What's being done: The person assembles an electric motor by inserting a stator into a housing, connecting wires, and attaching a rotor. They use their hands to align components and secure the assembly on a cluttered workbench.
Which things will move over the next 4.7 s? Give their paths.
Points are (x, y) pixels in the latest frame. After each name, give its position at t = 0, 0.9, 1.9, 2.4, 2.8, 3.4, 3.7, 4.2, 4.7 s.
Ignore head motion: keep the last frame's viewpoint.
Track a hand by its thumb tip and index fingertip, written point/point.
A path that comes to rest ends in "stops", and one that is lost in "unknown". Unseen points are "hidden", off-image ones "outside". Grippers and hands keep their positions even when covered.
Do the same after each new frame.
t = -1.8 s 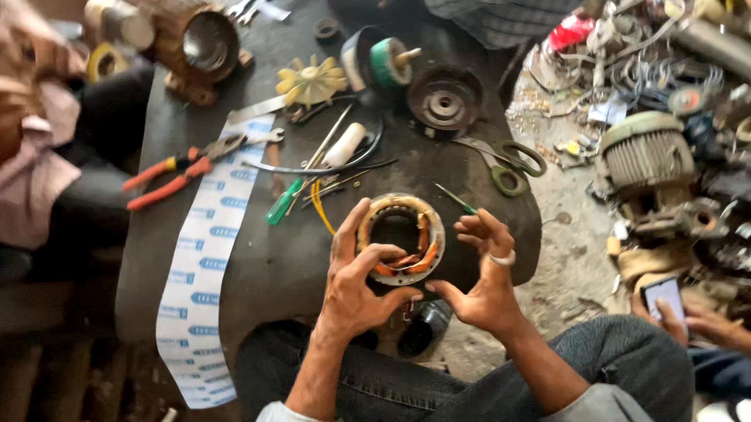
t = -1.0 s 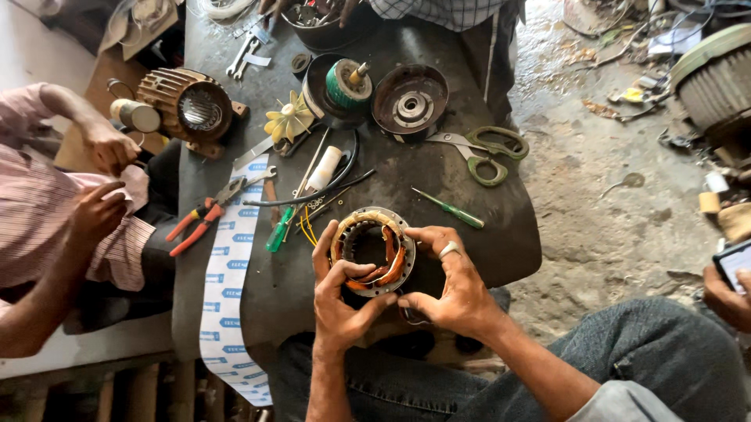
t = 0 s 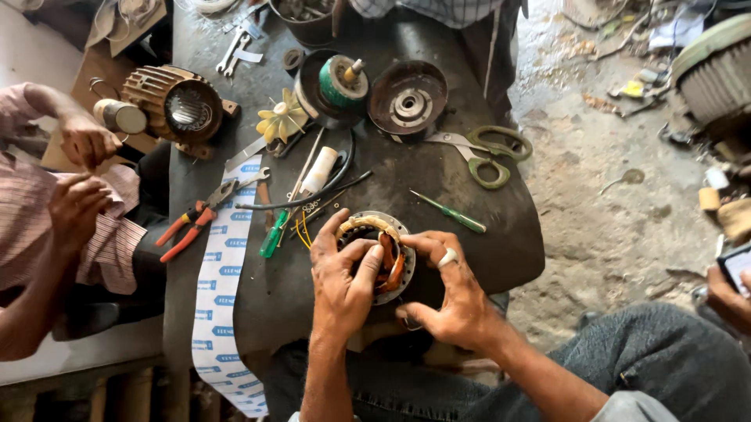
ring-shaped stator with copper windings: (373, 256) (372, 250) (367, 249) (358, 254) (362, 260) (363, 271) stops
left hand: (376, 252)/(378, 243) (368, 255)/(361, 236) (360, 258)/(351, 233) (329, 257)/(331, 236) (339, 268)/(337, 256) (361, 300)/(349, 283) (356, 302)/(344, 290) (351, 296)/(334, 289) (344, 287)/(334, 281)
right hand: (402, 312)/(407, 241) (405, 203)/(423, 220) (414, 220)/(398, 213) (392, 304)/(376, 263) (393, 301)/(393, 281) (403, 323)/(407, 283) (416, 310)/(393, 294) (396, 310)/(380, 291) (388, 307)/(379, 284)

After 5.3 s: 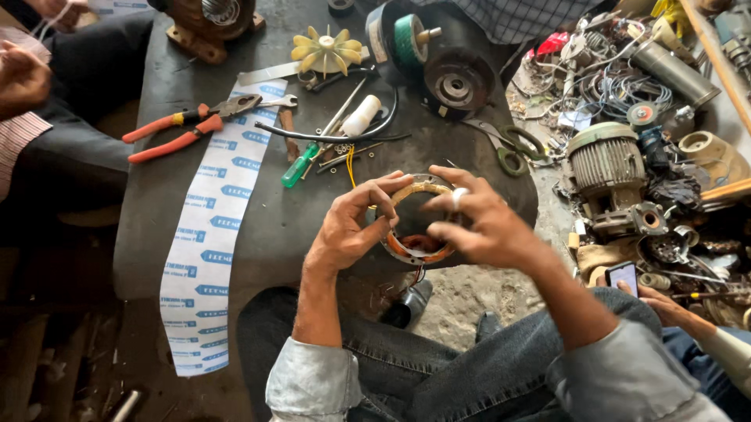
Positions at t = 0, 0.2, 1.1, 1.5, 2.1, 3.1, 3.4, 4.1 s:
ring-shaped stator with copper windings: (418, 219) (420, 219) (419, 220) (426, 221) (433, 215) (450, 223) (450, 223) (416, 204)
small white insulation paper strip: (420, 252) (418, 251) (426, 254) (430, 256) (445, 244) hidden hidden (428, 234)
left hand: (394, 220)/(392, 218) (393, 223)/(390, 218) (397, 233)/(398, 223) (399, 232)/(403, 226) (406, 236)/(406, 227) (442, 241)/(432, 247) (445, 245)/(438, 249) (396, 211)/(392, 200)
right hand: (433, 233)/(423, 212) (455, 246)/(434, 224) (457, 232)/(452, 232) (453, 240)/(448, 231) (486, 246)/(498, 212) (485, 253)/(487, 238) (488, 252)/(479, 246) (460, 211)/(452, 205)

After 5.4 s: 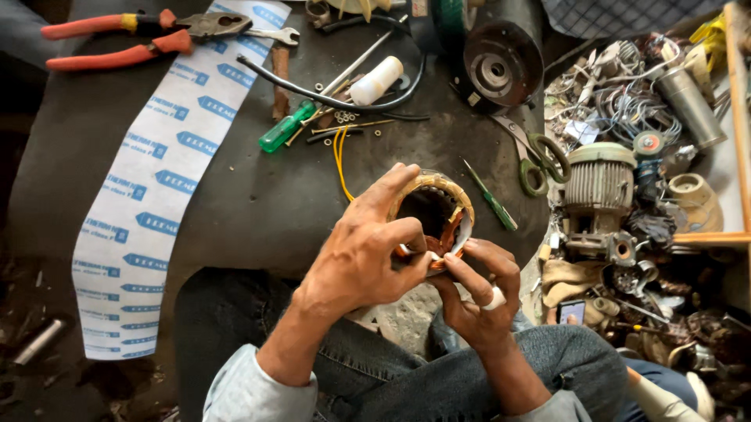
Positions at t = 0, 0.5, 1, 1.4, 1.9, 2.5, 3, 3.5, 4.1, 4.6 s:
small white insulation paper strip: (458, 240) (459, 245) (454, 253) (453, 257) (455, 246) (459, 249) (455, 250) (453, 243) (445, 238) (445, 235)
left hand: (424, 257)/(412, 247) (422, 251)/(420, 235) (424, 252)/(418, 237) (426, 251)/(418, 238) (426, 247)/(419, 238) (438, 265)/(429, 253) (435, 248)/(424, 243) (436, 241)/(427, 242) (431, 230)/(427, 227) (423, 217)/(416, 216)
right hand: (428, 273)/(448, 260) (436, 276)/(435, 253) (441, 280)/(433, 261) (444, 283)/(446, 268) (438, 282)/(438, 258) (431, 282)/(460, 264) (431, 282)/(470, 257) (425, 284)/(453, 253) (424, 284)/(453, 245) (421, 288)/(446, 251)

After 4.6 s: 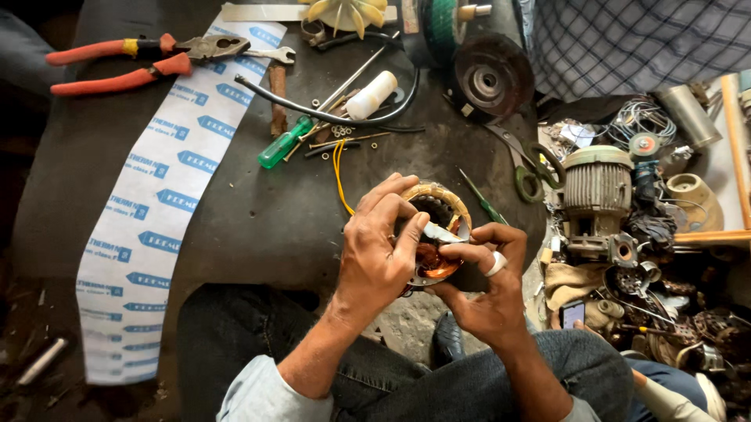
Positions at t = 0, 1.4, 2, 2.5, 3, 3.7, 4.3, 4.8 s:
small white insulation paper strip: (444, 234) (436, 235) (444, 233) (446, 234) (442, 232) (441, 233) (452, 242) (446, 250)
left hand: (421, 218)/(414, 218) (421, 220)/(412, 221) (422, 216)/(413, 222) (423, 217)/(416, 221) (421, 217)/(413, 220) (420, 219)/(413, 221) (430, 237)/(418, 237) (435, 256)/(420, 250)
right hand: (423, 288)/(445, 251) (449, 245)/(454, 241) (511, 244)/(493, 240) (460, 264)/(454, 250) (447, 262)/(443, 262) (440, 280)/(439, 265) (473, 257)/(476, 239) (464, 245)/(452, 235)

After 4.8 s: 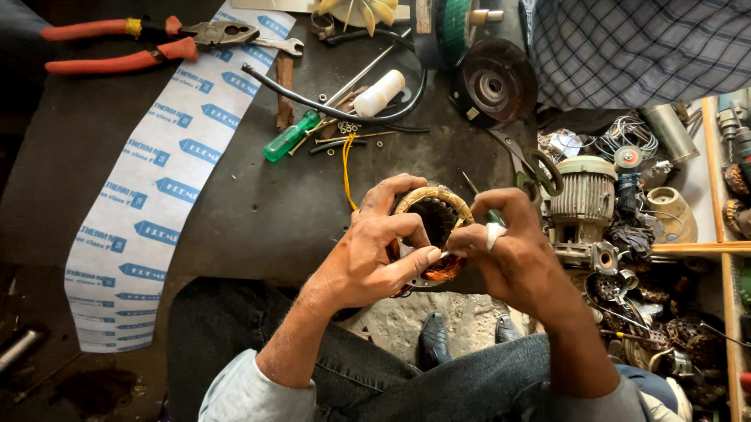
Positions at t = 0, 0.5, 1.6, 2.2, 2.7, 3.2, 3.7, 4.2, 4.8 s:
ring-shaped stator with copper windings: (428, 236) (426, 234) (429, 236) (435, 236) (441, 235) (435, 238) (431, 243) (432, 243) (443, 242)
small white insulation paper strip: (446, 253) (446, 254) (440, 266) (432, 265) (439, 269) (442, 269) (445, 270) (448, 270) (441, 277)
left hand: (436, 259)/(420, 251) (438, 263)/(427, 253) (425, 266)/(434, 253) (421, 262)/(424, 255) (423, 286)/(446, 230) (435, 290)/(440, 264) (445, 291)/(454, 268) (450, 294)/(467, 245) (445, 288)/(450, 241)
right hand: (465, 248)/(454, 238) (468, 243)/(452, 237) (458, 287)/(459, 246) (434, 271)/(439, 264) (437, 284)/(458, 246) (445, 289)/(484, 258) (442, 288)/(468, 242) (456, 281)/(481, 246) (457, 279)/(461, 263)

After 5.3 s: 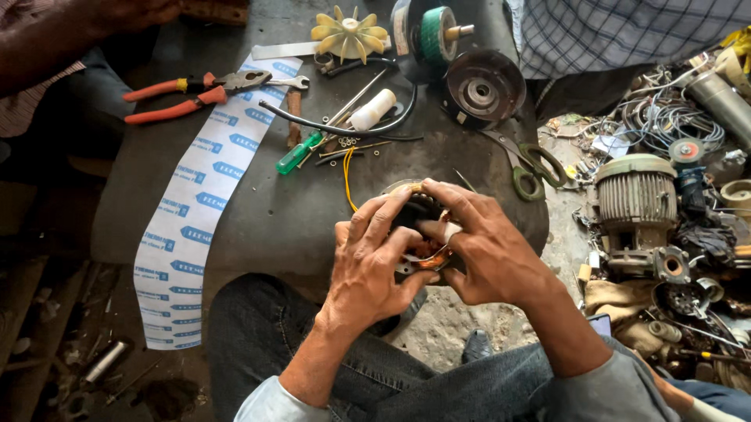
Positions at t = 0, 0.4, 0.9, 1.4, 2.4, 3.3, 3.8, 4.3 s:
left hand: (430, 277)/(418, 243) (424, 270)/(409, 253) (438, 278)/(417, 249) (419, 284)/(416, 244) (415, 275)/(417, 247) (427, 273)/(422, 244) (435, 277)/(418, 240) (442, 263)/(413, 245)
right hand: (439, 268)/(420, 226) (439, 269)/(434, 245) (438, 272)/(433, 240) (429, 281)/(434, 226) (422, 282)/(428, 249) (445, 272)/(459, 207) (435, 259)/(426, 222) (428, 245)/(429, 221)

